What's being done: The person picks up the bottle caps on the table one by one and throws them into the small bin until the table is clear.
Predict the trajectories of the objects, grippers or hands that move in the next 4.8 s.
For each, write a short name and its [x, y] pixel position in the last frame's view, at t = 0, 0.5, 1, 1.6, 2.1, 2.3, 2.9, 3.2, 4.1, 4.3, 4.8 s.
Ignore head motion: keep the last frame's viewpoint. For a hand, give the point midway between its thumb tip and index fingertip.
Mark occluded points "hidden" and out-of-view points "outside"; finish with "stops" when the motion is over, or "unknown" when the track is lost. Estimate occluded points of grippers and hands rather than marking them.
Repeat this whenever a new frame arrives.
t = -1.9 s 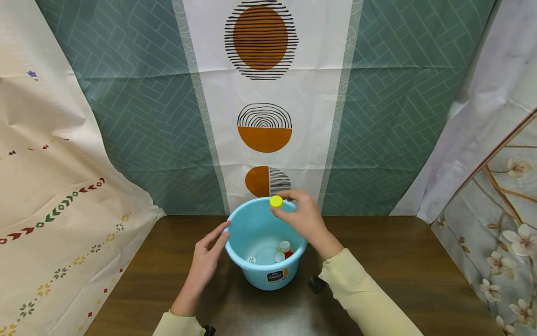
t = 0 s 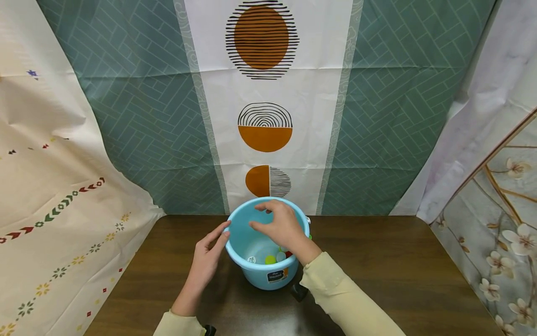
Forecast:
green bottle cap: [310, 237] [310, 237] [310, 237] [310, 237] [310, 237] hidden hidden hidden [313, 238] [316, 238] [325, 235]
right hand: [249, 217] [265, 206] [304, 194] [316, 212] [307, 223] [304, 227] [302, 232] [301, 235] [308, 239] [312, 240] [321, 236]

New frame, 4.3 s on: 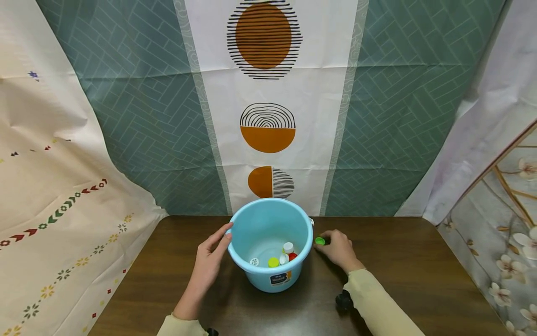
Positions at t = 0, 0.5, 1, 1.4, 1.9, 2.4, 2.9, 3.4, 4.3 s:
green bottle cap: [320, 241] [328, 238] [334, 225] [332, 215] [321, 207] [302, 205] [284, 209] [272, 210] [262, 212]
right hand: [315, 242] [325, 238] [330, 227] [327, 217] [318, 207] [298, 206] [280, 209] [268, 211] [257, 212]

